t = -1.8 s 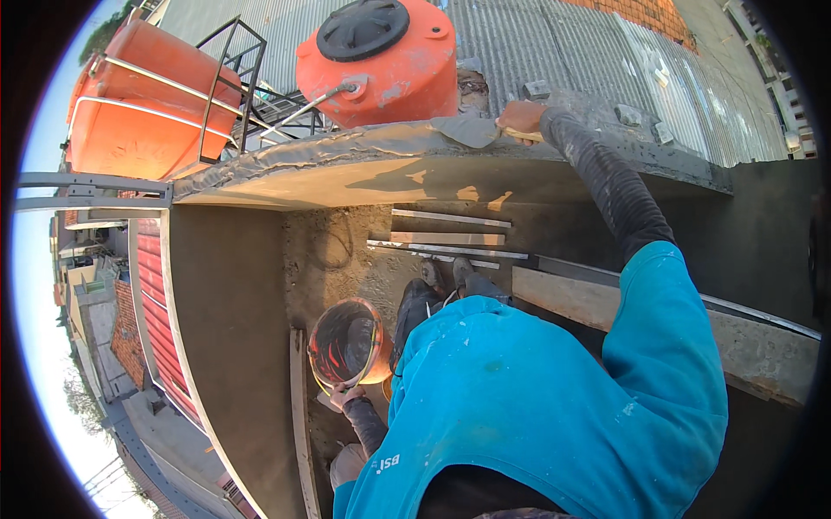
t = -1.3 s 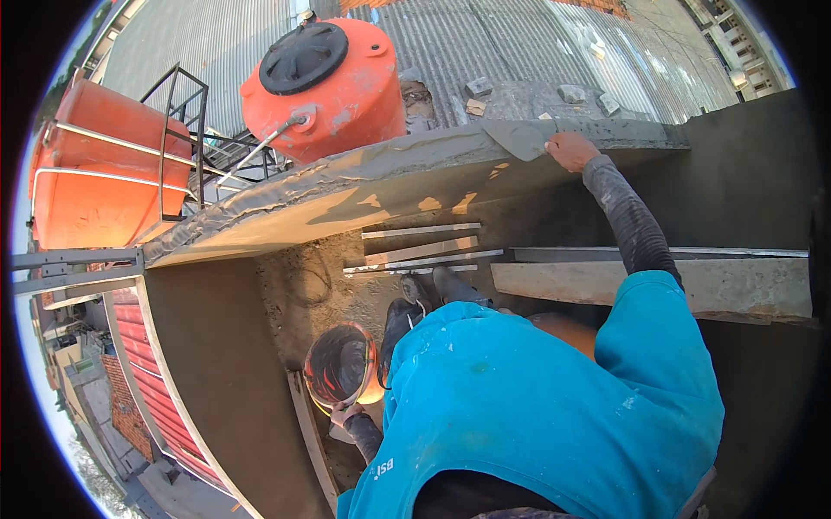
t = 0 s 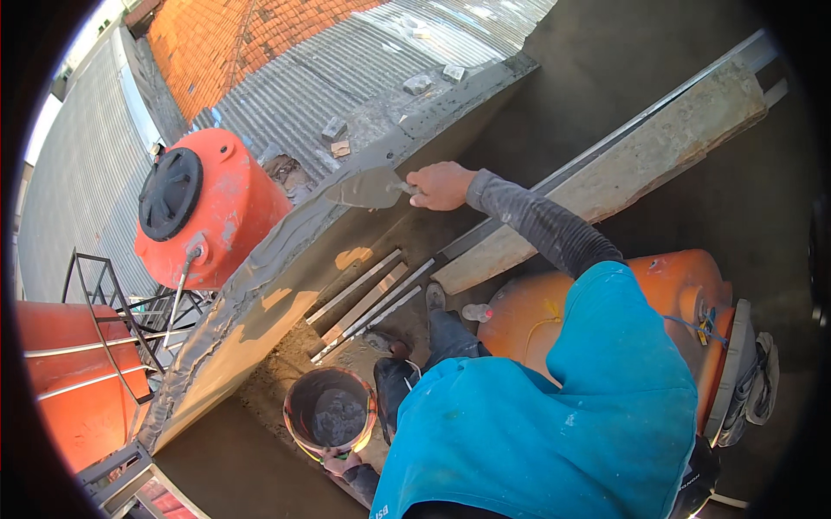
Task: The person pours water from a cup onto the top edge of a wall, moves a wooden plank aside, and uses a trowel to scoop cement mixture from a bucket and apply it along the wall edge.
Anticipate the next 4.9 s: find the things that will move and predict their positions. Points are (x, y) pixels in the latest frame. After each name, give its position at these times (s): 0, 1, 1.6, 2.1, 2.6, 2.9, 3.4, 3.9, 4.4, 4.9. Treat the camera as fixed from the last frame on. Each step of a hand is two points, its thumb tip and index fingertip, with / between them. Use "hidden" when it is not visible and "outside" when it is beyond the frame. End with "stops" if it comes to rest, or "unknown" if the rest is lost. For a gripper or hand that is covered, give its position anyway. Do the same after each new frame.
orange cement bucket with yellow handle: (331, 411) (449, 240) (449, 229) (432, 238) (398, 293) (387, 349) (383, 408) (386, 425) (407, 437) (411, 446)
steel trowel with wooden handle: (377, 188) (449, 246) (463, 262) (450, 243) (402, 162) (366, 155) (421, 124) (430, 113) (373, 160) (407, 133)
left hand: (335, 450)/(331, 447) (429, 276)/(430, 270) (434, 274)/(430, 264) (420, 289)/(413, 283) (405, 362)/(392, 361) (395, 409)/(385, 407) (402, 457)/(390, 457) (417, 460)/(407, 460) (432, 466)/(429, 465) (436, 470)/(433, 470)
right hand: (415, 202)/(417, 187) (479, 249)/(475, 246) (499, 254)/(495, 249) (489, 222)/(482, 221) (443, 141)/(448, 141) (402, 142)/(394, 136) (455, 126)/(448, 116) (465, 120)/(459, 110) (396, 138)/(403, 136) (428, 108)/(442, 105)

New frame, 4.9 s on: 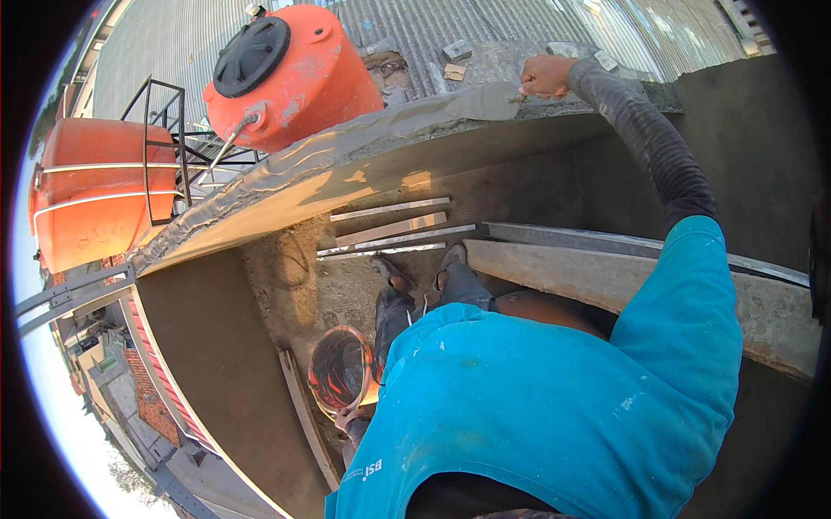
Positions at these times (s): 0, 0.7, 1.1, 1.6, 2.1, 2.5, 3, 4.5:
orange cement bucket with yellow handle: (344, 370) (333, 351) (335, 353) (333, 355) (323, 336) (327, 325) (325, 338) (331, 303)
steel trowel with wooden handle: (491, 103) (470, 112) (514, 102) (578, 97) (527, 100) (486, 113) (408, 121) (464, 87)
left hand: (347, 402)/(346, 400) (332, 393)/(326, 385) (331, 393)/(331, 391) (327, 391)/(327, 389) (313, 378)/(309, 372) (316, 365)/(313, 359) (315, 371)/(313, 366) (319, 352)/(315, 347)
right hand: (528, 88)/(547, 93) (509, 101)/(521, 100) (546, 94)/(558, 95) (611, 100)/(619, 105) (559, 97)/(565, 107) (515, 108)/(526, 124) (437, 118)/(456, 130) (511, 86)/(516, 77)

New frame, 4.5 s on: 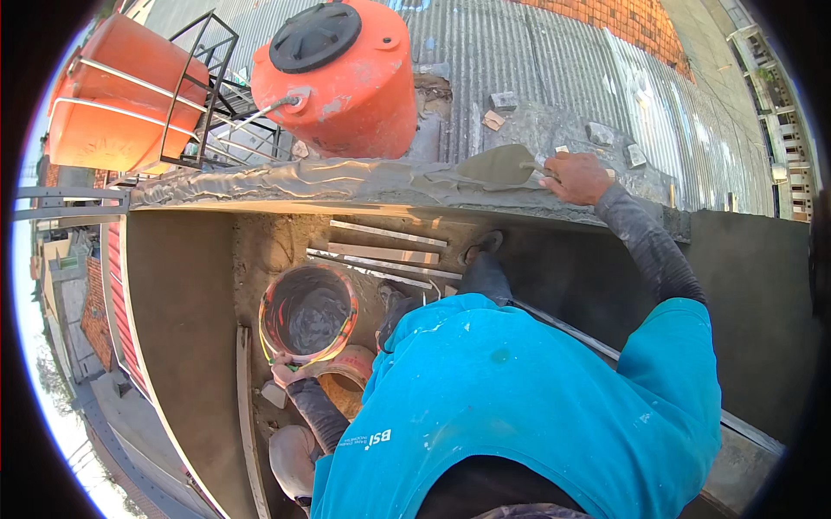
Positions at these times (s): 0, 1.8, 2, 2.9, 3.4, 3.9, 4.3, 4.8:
orange cement bucket with yellow handle: (309, 313) (427, 303) (476, 294) (336, 293) (290, 312) (300, 320) stops
steel trowel with wooden handle: (506, 167) (444, 293) (500, 284) (611, 200) (653, 214) (635, 214) (599, 209) (606, 208)
left hand: (284, 354)/(282, 349) (364, 346)/(361, 336) (398, 339)/(396, 325) (266, 354)/(260, 336) (251, 357)/(249, 345) (269, 359)/(268, 355) stops
right hand: (549, 183)/(556, 174) (491, 325)/(495, 307) (547, 319)/(553, 303) (642, 233)/(643, 220) (664, 245)/(668, 233) (648, 250)/(654, 238) (614, 242)/(619, 229) (637, 225)/(640, 219)

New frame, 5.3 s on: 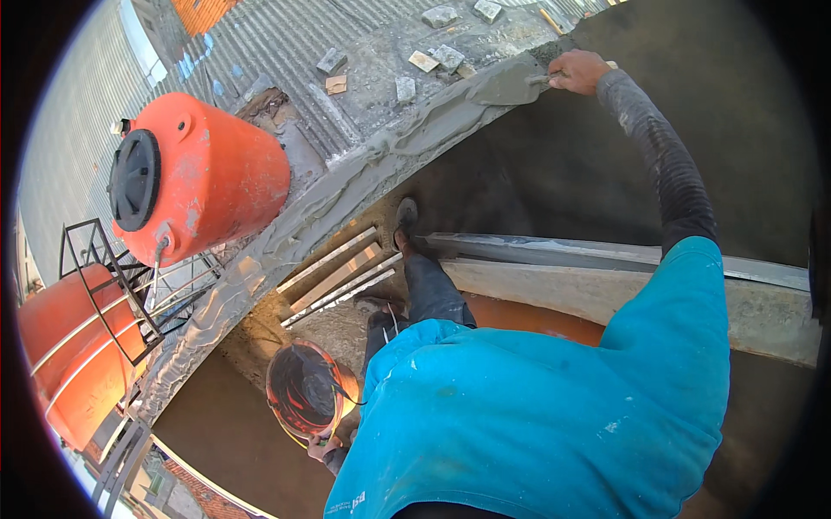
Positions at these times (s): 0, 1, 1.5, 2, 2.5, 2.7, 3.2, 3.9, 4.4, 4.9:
orange cement bucket with yellow handle: (309, 391) (321, 390) (312, 388) (304, 380) (315, 382) (321, 382) (331, 379) (325, 379) (306, 382) (278, 405)
steel trowel with wooden handle: (514, 86) (439, 116) (522, 79) (515, 85) (529, 90) (523, 59) (445, 73) (527, 74) (511, 68) (277, 344)
left hand: (318, 438)/(314, 433) (333, 428)/(330, 426) (323, 425)/(322, 429) (315, 420)/(311, 420) (322, 420)/(319, 417) (330, 428)/(324, 427) (349, 426)/(340, 425) (331, 410)/(322, 409) (316, 426)/(313, 422) (295, 443)/(287, 440)
right hand: (552, 84)/(553, 73) (471, 108)/(471, 97) (554, 78)/(556, 67) (552, 90)/(552, 80) (567, 96)/(569, 90) (558, 70)/(561, 62) (489, 60)/(488, 55) (560, 96)/(558, 80) (539, 94)/(543, 82) (307, 335)/(292, 320)

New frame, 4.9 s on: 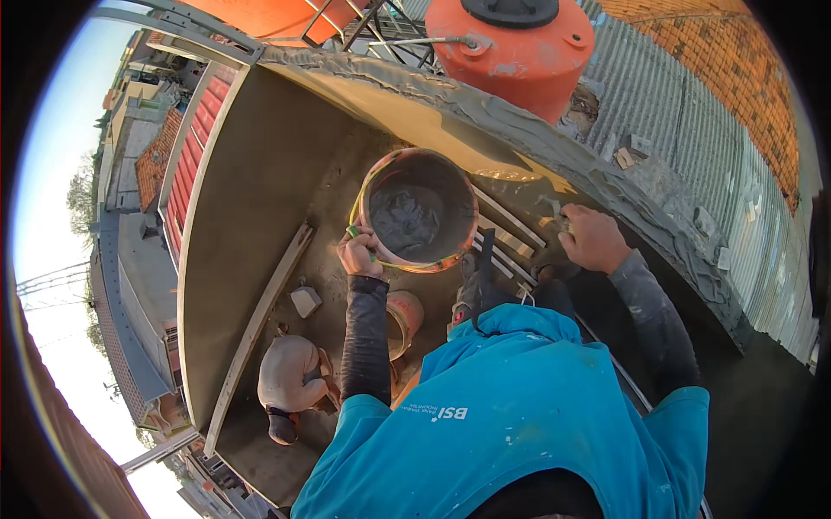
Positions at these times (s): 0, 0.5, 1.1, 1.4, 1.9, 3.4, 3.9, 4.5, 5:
orange cement bucket with yellow handle: (417, 210) (402, 188) (506, 194) (691, 199) (781, 252) (771, 255) (752, 228) (738, 194) (739, 201)
steel trowel with wooden handle: (536, 202) (433, 182) (505, 220) (676, 217) (769, 252) (756, 296) (745, 328) (739, 320) (741, 330)
left hand: (368, 240)/(367, 230) (353, 213)/(352, 185) (424, 219)/(437, 206) (613, 167)/(628, 153) (775, 190)/(782, 192) (771, 215)/(776, 215) (751, 181)/(756, 178) (735, 146)/(740, 142) (736, 151)/(741, 147)
right hand: (568, 234)/(572, 215) (468, 192)/(468, 188) (561, 248)/(556, 244) (695, 292)/(696, 276) (754, 268)/(761, 271) (744, 314)/(739, 318) (739, 328)/(733, 324) (726, 321)/(730, 309) (727, 334)/(733, 327)

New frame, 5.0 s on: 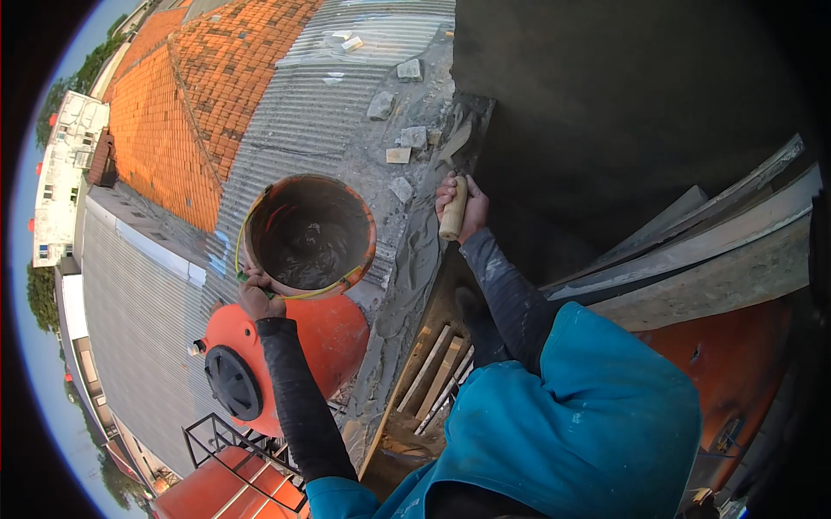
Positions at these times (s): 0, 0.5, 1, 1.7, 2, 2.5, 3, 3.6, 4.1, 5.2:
orange cement bucket with yellow handle: (309, 236) (308, 239) (305, 256) (308, 258) (311, 257) (318, 245) (330, 222) (328, 229) (316, 250) (314, 268)
steel trowel with wooden handle: (454, 152) (464, 123) (461, 149) (429, 212) (392, 212) (346, 263) (345, 238) (450, 131) (463, 120) (445, 171)
left hand: (261, 279)/(253, 270) (264, 280)/(254, 269) (264, 296)/(255, 285) (267, 298)/(258, 290) (269, 295)/(263, 287) (272, 276)/(269, 261) (280, 257)/(275, 250) (285, 264)/(278, 259) (274, 287)/(267, 282) (271, 312)/(264, 309)
right hand: (467, 176)/(454, 176) (482, 135)/(479, 150) (478, 150)/(486, 163) (448, 220)/(460, 224) (424, 243)/(432, 227) (366, 254)/(372, 244) (381, 245)/(395, 239) (451, 163)/(467, 165) (462, 127)/(455, 141) (467, 186)/(453, 195)

